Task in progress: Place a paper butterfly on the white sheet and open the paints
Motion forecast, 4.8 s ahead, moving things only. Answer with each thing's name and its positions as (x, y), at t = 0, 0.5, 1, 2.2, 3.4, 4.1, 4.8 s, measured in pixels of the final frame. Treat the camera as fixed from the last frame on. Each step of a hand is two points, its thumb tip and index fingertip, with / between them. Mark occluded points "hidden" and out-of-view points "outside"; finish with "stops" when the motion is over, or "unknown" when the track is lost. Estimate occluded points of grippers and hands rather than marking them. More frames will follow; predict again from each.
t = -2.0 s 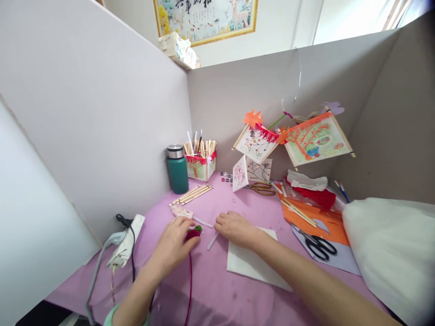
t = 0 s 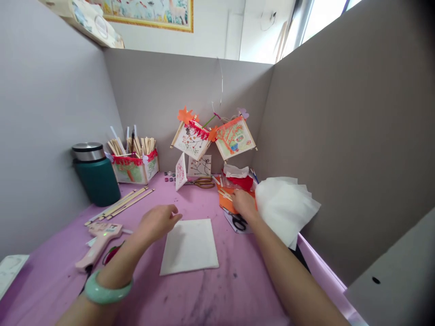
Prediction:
bunch of short wooden sticks: (226, 194) (225, 196) (221, 184) (144, 199) (133, 214) stops
left hand: (179, 215)/(176, 216) (170, 220)/(168, 224) (174, 216)/(175, 217) (148, 203)/(145, 205) (174, 222)/(176, 223) (174, 221)/(176, 218) (175, 223)/(176, 224)
right hand: (231, 196)/(232, 200) (233, 201)/(233, 199) (221, 196)/(220, 196) (196, 208)/(194, 215) (233, 219)/(232, 219) (225, 200)/(225, 202) (200, 219)/(200, 218)

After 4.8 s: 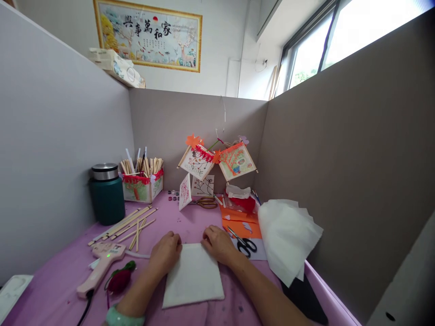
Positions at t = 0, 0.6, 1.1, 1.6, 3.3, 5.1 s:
white square sheet: (193, 273) (194, 274) (196, 271) (196, 269) (196, 265) (194, 260)
left hand: (178, 245)/(180, 246) (179, 243)/(180, 245) (183, 239)/(186, 241) (186, 233)/(184, 239) (184, 231)/(181, 242) (178, 238)/(179, 242)
right hand: (204, 241)/(204, 240) (204, 244)/(205, 243) (206, 238)/(206, 239) (207, 229)/(213, 239) (208, 228)/(216, 238) unknown

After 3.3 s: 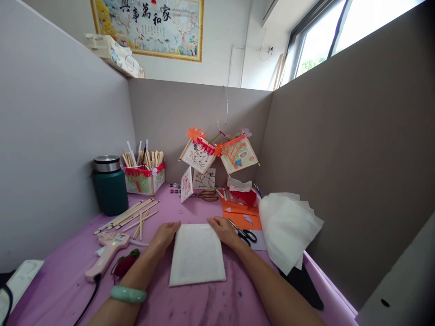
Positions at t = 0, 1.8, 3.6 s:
white square sheet: (198, 254) (196, 243) (196, 243)
paper lantern with orange trim and colorful drawings: (238, 154) hidden (244, 139)
left hand: (186, 221)/(183, 232) (181, 229)/(181, 232) (184, 162)/(179, 165)

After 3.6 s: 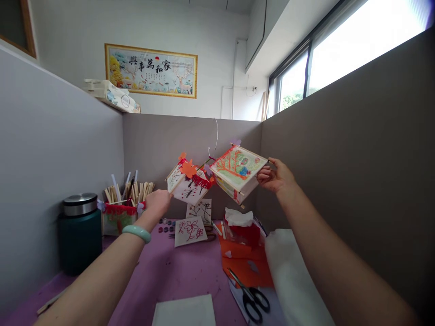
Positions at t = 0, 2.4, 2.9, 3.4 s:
paper lantern with red fringe and branch drawings: (188, 183) hidden (172, 172) (166, 174)
paper lantern with orange trim and colorful drawings: (239, 171) (225, 179) (215, 175) (206, 174)
right hand: (267, 160)/(270, 165) (227, 199)/(227, 203) (196, 198)/(198, 202) (187, 204)/(189, 204)

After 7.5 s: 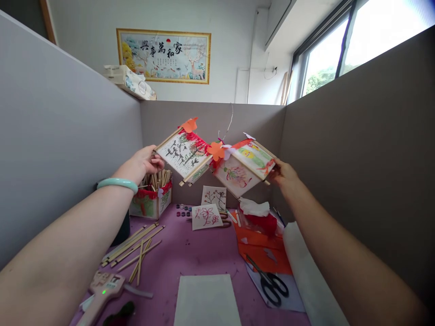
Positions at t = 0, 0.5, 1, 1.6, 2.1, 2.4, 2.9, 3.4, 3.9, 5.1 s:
paper lantern with red fringe and branch drawings: (185, 155) (188, 156) (193, 156) (189, 159) (188, 162) (192, 168) (202, 175) stops
paper lantern with orange trim and colorful drawings: (245, 166) (246, 169) (235, 176) (238, 173) (245, 169) (245, 171) (251, 176) stops
left hand: (162, 154)/(159, 149) (164, 150)/(163, 145) (168, 151)/(163, 148) (166, 157)/(162, 151) (169, 163)/(164, 161) (170, 173)/(171, 171) (199, 194)/(198, 194) (199, 259)/(200, 255) (199, 281)/(197, 275) (196, 256)/(194, 263)
right hand: (272, 159)/(272, 158) (272, 163)/(271, 160) (253, 180)/(251, 179) (248, 179)/(248, 184) (261, 173)/(258, 175) (249, 183)/(251, 185) (245, 198)/(246, 194) (230, 233)/(226, 232) (211, 288)/(211, 283) (225, 257)/(226, 264)

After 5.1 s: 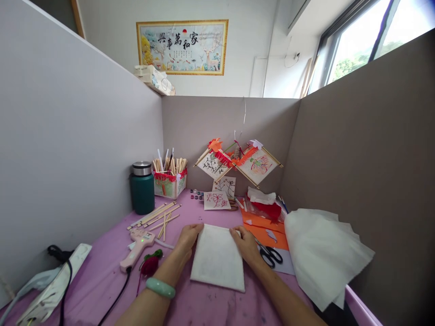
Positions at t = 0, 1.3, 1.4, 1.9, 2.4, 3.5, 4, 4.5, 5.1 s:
white square sheet: (218, 256) (217, 258) (217, 259) (215, 258) (214, 257) (216, 269) stops
left hand: (208, 224)/(206, 230) (208, 224)/(204, 232) (208, 225)/(205, 233) (207, 223)/(204, 232) (206, 223)/(204, 232) (217, 251)/(218, 237) (219, 246)/(216, 230) (213, 237)/(209, 221) (217, 241)/(211, 224)
right hand: (231, 229)/(231, 235) (232, 228)/(237, 240) (233, 228)/(237, 239) (231, 230)/(237, 243) (232, 228)/(236, 242) (215, 252)/(218, 236) (215, 250)/(220, 232) (214, 249)/(219, 227) (218, 242)/(223, 224)

